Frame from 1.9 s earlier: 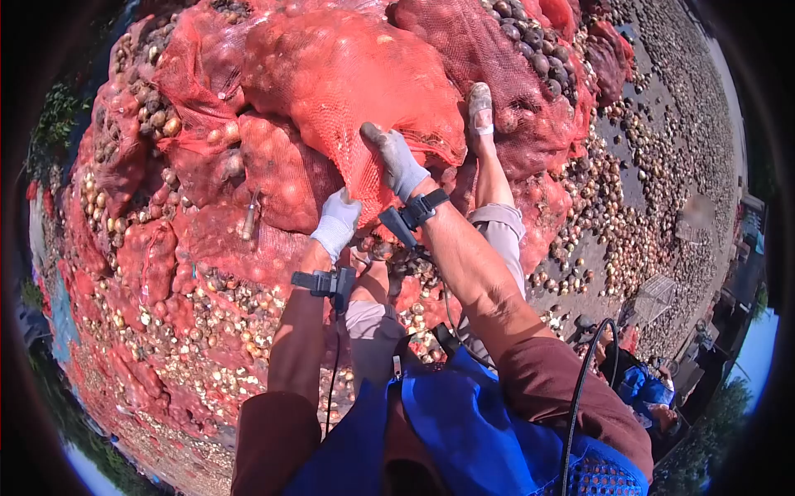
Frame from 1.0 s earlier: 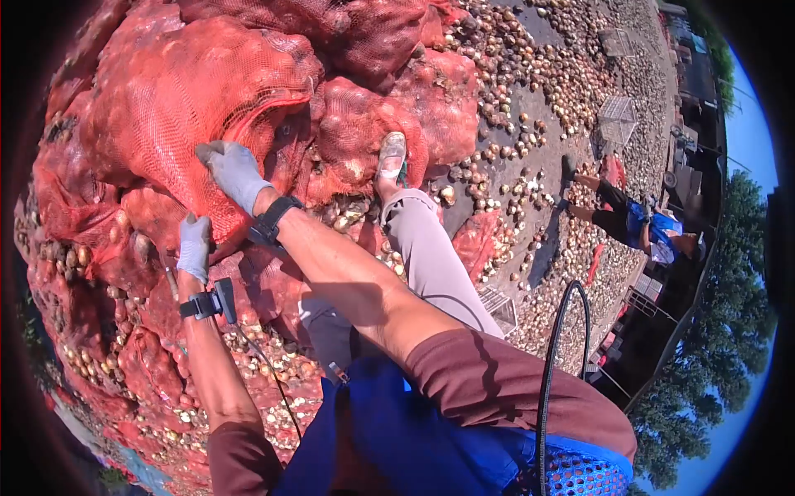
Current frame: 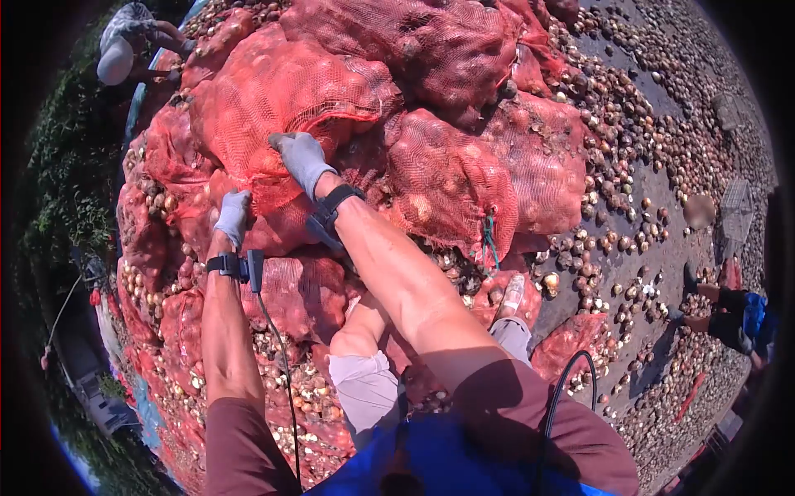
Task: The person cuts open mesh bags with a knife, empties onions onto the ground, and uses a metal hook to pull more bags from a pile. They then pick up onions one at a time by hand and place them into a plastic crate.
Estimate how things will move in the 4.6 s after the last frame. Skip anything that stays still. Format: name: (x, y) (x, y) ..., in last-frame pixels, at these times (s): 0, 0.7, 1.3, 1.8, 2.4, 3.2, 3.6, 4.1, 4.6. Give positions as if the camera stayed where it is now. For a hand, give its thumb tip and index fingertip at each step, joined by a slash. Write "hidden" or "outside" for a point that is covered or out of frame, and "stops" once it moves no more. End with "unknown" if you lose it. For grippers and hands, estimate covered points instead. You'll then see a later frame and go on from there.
red mesh bag of onions with green tie: (292, 105) (241, 127) (261, 137) (231, 135) (236, 127) (250, 117) (240, 112) (257, 105) (253, 115)
left hand: (247, 192)/(245, 196) (300, 257)/(318, 260) (269, 253)/(300, 251) (250, 193)/(301, 194) (295, 186)/(304, 193) (301, 216)/(305, 222) (235, 194)/(258, 193) (278, 140)/(284, 153) (216, 203)/(201, 208)
right hand: (272, 137)/(279, 142) (311, 115)/(323, 115) (306, 104)/(308, 97) (296, 130)/(309, 130) (287, 138)/(303, 126) (251, 169)/(253, 191) (261, 149)/(262, 163) (274, 160)/(274, 175) (283, 166)/(314, 174)

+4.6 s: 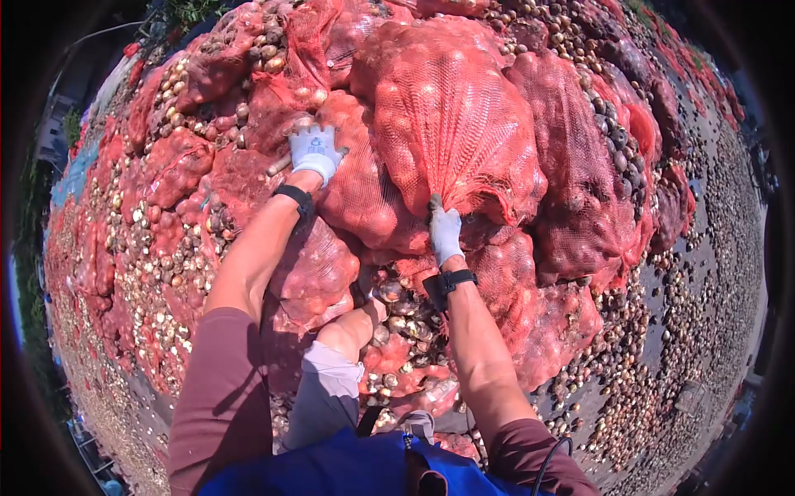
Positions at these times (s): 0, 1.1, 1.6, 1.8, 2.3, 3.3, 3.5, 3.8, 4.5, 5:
red mesh bag of onions with green tie: (453, 122) (473, 132) (511, 167) (498, 151) (442, 88) (435, 104) (424, 76) (420, 75) (427, 101) (420, 95)
left hand: (347, 148)/(327, 132) (449, 168)/(434, 177) (471, 193)/(457, 199) (452, 180)/(443, 196) (452, 181)/(441, 196) (443, 197)/(440, 208) (442, 201)/(440, 209) (449, 203)/(444, 212) (355, 109)/(340, 97) (353, 107)/(338, 100)
right hand: (433, 193)/(438, 217) (430, 201)/(419, 209) (442, 237)/(446, 240) (442, 239)/(442, 248) (413, 216)/(422, 228) (400, 5)/(411, 20) (394, 18)/(402, 36) (392, 28)/(389, 38) (376, 42)/(375, 46) (373, 32)/(383, 35)

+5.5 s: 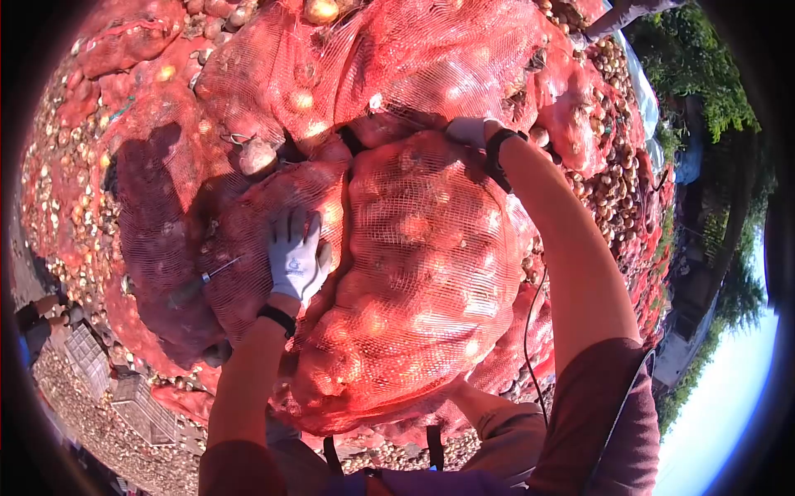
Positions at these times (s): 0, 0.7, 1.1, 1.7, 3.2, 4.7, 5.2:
red mesh bag of onions with green tie: (410, 273) (408, 277) (410, 279) (405, 290) (402, 316) (411, 387) (318, 467)
left hand: (325, 246)/(316, 215) (324, 242)/(316, 211) (325, 243)/(316, 214) (323, 243)/(316, 215) (303, 326)/(299, 285) (480, 242)/(466, 228) outside
right hand: (443, 137)/(444, 142) (444, 141)/(445, 149) (421, 122)/(425, 141) (427, 132)/(434, 143) (469, 176)/(481, 174) (475, 303)/(486, 278) outside

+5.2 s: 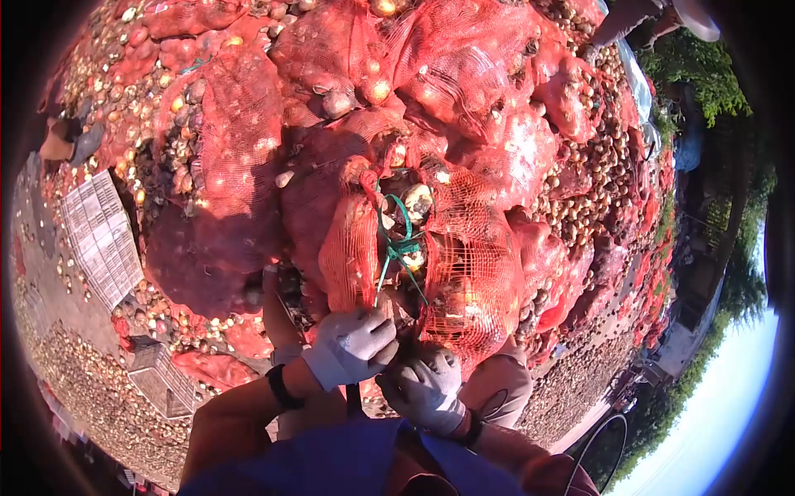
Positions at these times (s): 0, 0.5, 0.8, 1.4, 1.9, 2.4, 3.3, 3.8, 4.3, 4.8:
red mesh bag of onions with green tie: (422, 248) (407, 243) (381, 251) (326, 249) (319, 235) (313, 223) (317, 288) (311, 336) (309, 373) (299, 376)
curved knife with wooden handle: (288, 177) (288, 177) (242, 192) (180, 218) (209, 194) (227, 177) hidden hidden (194, 248) (197, 257)
left hand: (389, 342)/(390, 331) (330, 238)/(322, 199) (295, 180)/(296, 170) (178, 236)/(175, 233) (204, 207)/(197, 195) (218, 189)/(220, 172) (226, 186)/(226, 173) unknown
right hand: (382, 380)/(394, 368) (376, 337)/(386, 329) (360, 336)/(372, 327) (336, 292)/(347, 287) (328, 270)/(337, 268) (325, 260)/(334, 267) (326, 268)/(339, 264) unknown

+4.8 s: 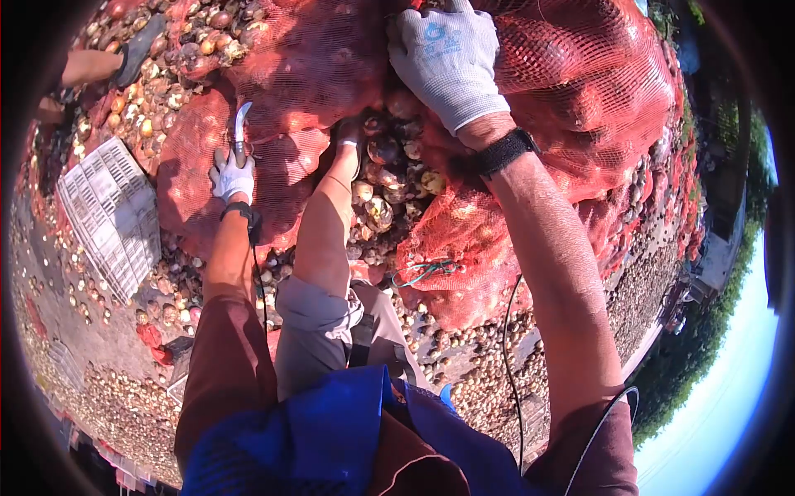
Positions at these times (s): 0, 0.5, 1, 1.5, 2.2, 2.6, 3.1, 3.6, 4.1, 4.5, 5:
red mesh bag of onions with green tie: (578, 87) (566, 119) (555, 118) (529, 69) (548, 42) (536, 47) (530, 81) (483, 70) (405, 132) stops
curved knife with wooden handle: (240, 133) (237, 128) (239, 131) (240, 131) (244, 206) (267, 282) (278, 279) (220, 187) (218, 166) (213, 172) (204, 200)
brown onion: hidden hidden hidden hidden hidden hidden hidden hidden hidden (325, 192) (323, 213)
left hand: (253, 159)/(234, 148) (249, 158)/(235, 145) (251, 158)/(236, 145) (252, 159)/(237, 149) (250, 237)/(238, 226) (271, 305)/(266, 304) (285, 303)/(279, 302) (226, 208)/(208, 198) (217, 184)/(206, 173) (219, 191)/(203, 183) (217, 222)/(209, 223)
right hand: (404, 32)/(418, 34) (399, 27)/(408, 28) (397, 22)/(408, 22) (395, 9)/(407, 2) (390, 23)/outside outside (383, 9)/(405, 5) (349, 102)/(355, 92) (313, 138)/(299, 116) (322, 202)/(324, 170) (312, 212)/(321, 192)

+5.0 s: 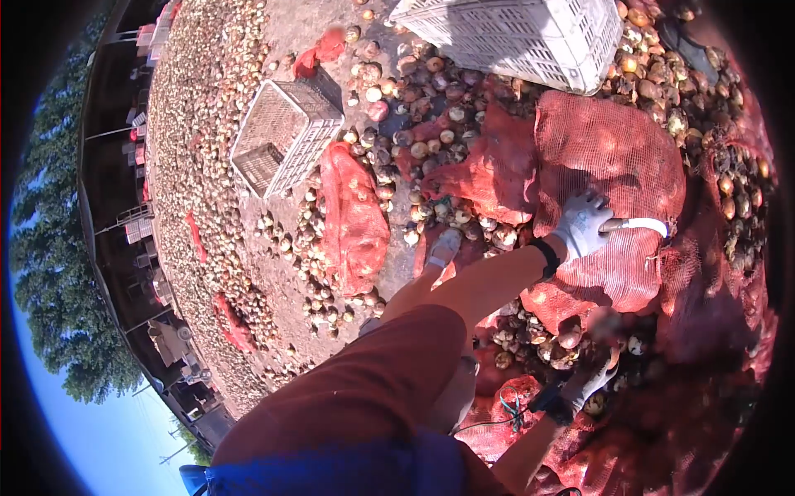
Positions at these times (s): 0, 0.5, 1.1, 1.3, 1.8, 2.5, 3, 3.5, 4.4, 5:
curved knife with wooden handle: (634, 223) (403, 228) (337, 241) (293, 241) (281, 267) (272, 297) (294, 365) (290, 362) (298, 290) (399, 265)
brown onion: (601, 353) (561, 333) (517, 323) (509, 328) (519, 335) (498, 328) (479, 320) (172, 158) (198, 194) hidden
left hand: (604, 233)/(603, 220) (400, 263)/(395, 257) (339, 271)/(342, 267) (300, 266)/(303, 263) (288, 291)/(291, 290) (281, 319)/(284, 315) (303, 379)/(307, 376) (299, 382)/(303, 380) (289, 319)/(293, 308) (373, 290)/(378, 286)
right hand: (608, 350)/(616, 344) (549, 335)/(574, 330) (485, 330)/(515, 309) (467, 334)/(486, 316) (485, 346)/(495, 340) (523, 360)/(520, 361) (417, 327)/(416, 318) (129, 205)/(136, 180) (514, 381)/(523, 373) (516, 397)/(531, 394)

